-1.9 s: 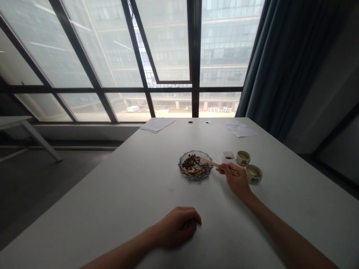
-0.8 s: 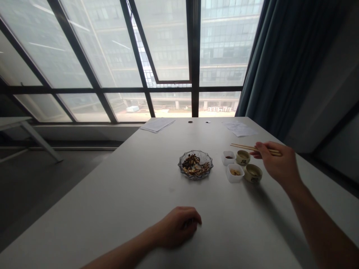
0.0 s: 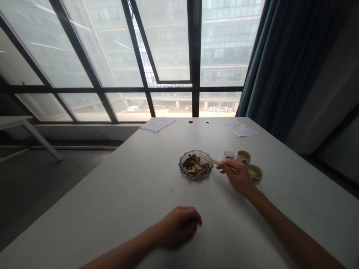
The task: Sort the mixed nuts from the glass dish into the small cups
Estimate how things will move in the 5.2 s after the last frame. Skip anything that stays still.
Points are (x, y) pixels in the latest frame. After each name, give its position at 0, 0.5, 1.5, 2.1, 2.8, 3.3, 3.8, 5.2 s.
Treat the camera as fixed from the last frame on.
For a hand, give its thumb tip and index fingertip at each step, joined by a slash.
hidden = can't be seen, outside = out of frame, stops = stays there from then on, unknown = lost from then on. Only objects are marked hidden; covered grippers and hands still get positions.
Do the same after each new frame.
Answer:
pair of wooden chopsticks: (219, 164) (215, 168) (270, 155) (270, 159) (224, 165) (218, 167) (227, 159) (270, 157)
right hand: (221, 163)/(218, 167) (216, 168)/(212, 171) (269, 147)/(264, 151) (264, 151)/(261, 154) (223, 160)/(219, 164) (218, 165)/(214, 167) (229, 154)/(225, 158) (265, 148)/(264, 152)

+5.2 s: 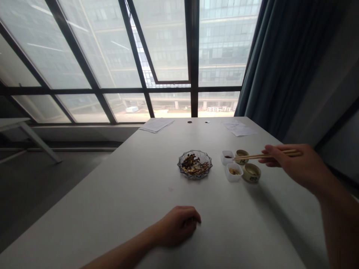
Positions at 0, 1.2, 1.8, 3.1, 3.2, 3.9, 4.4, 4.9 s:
pair of wooden chopsticks: (267, 155) (213, 167) (226, 156) (256, 147) (246, 149) (220, 165) (220, 164) (259, 144)
right hand: (262, 147)/(261, 151) (214, 166)/(211, 168) (230, 151)/(226, 154) (260, 138)/(255, 143) (251, 141)/(247, 146) (220, 160)/(217, 165) (223, 157)/(220, 162) (265, 135)/(260, 141)

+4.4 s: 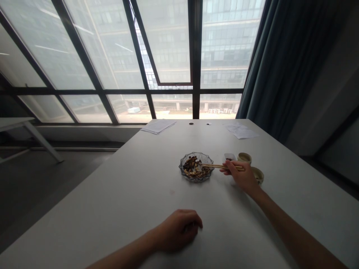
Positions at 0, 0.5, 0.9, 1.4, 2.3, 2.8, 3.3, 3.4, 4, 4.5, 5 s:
pair of wooden chopsticks: (223, 167) (263, 147) (263, 152) (261, 149) (218, 171) (256, 153) (279, 163) (278, 162) (252, 154) (216, 171) (216, 172)
small dark nut: hidden (226, 142) (232, 151) hidden hidden hidden hidden hidden hidden hidden hidden
small pale nut: hidden hidden hidden hidden hidden (218, 149) (241, 171) hidden hidden hidden hidden
right hand: (226, 160)/(222, 165) (269, 139)/(264, 144) (265, 142)/(262, 147) (264, 141)/(260, 146) (219, 167)/(216, 173) (258, 146)/(254, 150) (275, 153)/(275, 158) (275, 151)/(275, 156) (254, 147)/(250, 151) (217, 169)/(214, 171) (218, 169)/(214, 172)

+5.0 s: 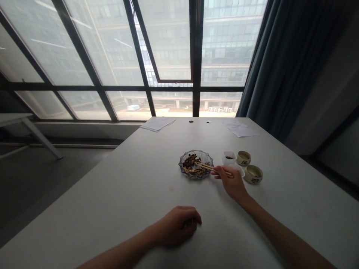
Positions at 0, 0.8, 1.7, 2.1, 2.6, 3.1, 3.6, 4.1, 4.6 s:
pair of wooden chopsticks: (215, 170) (280, 154) (237, 158) (218, 166) (216, 168) (220, 163) (261, 151) (258, 167) (236, 158)
small brown nut: hidden hidden hidden hidden hidden hidden (220, 140) (225, 168) (225, 168)
right hand: (217, 167)/(213, 169) (279, 143)/(275, 150) (239, 152)/(234, 156) (219, 164)/(216, 166) (218, 165)/(214, 168) (225, 159)/(221, 162) (276, 145)/(269, 151) (263, 159)/(260, 164) (231, 149)/(234, 158)

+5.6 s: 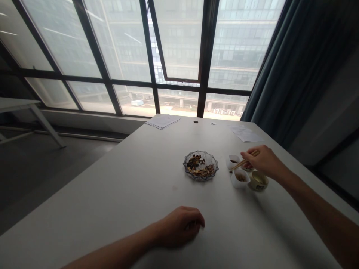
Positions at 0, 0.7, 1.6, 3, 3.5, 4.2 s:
pair of wooden chopsticks: (244, 161) (245, 161) (245, 162) (289, 166) (317, 186) (290, 198)
right hand: (238, 155)/(241, 160) (239, 156)/(242, 159) (244, 149)/(245, 160) (298, 153)/(290, 162) (328, 175)/(320, 182) (297, 186)/(289, 194)

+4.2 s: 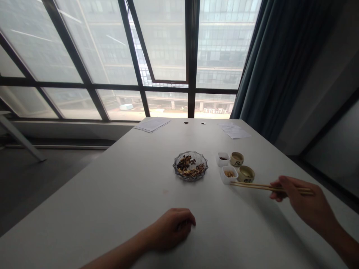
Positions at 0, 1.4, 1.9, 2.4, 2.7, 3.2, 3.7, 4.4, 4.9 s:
pair of wooden chopsticks: (271, 188) (204, 163) (215, 153) (254, 142) (241, 146) (228, 146) (209, 165) (205, 165) (205, 165)
small dark nut: hidden hidden (193, 156) (226, 146) hidden hidden hidden hidden hidden
right hand: (276, 176)/(271, 184) (203, 155)/(203, 165) (221, 140)/(217, 152) (258, 125)/(253, 139) (241, 134)/(242, 144) (228, 135)/(226, 145) (206, 157)/(212, 168) (201, 158)/(210, 169) (203, 155)/(207, 168)

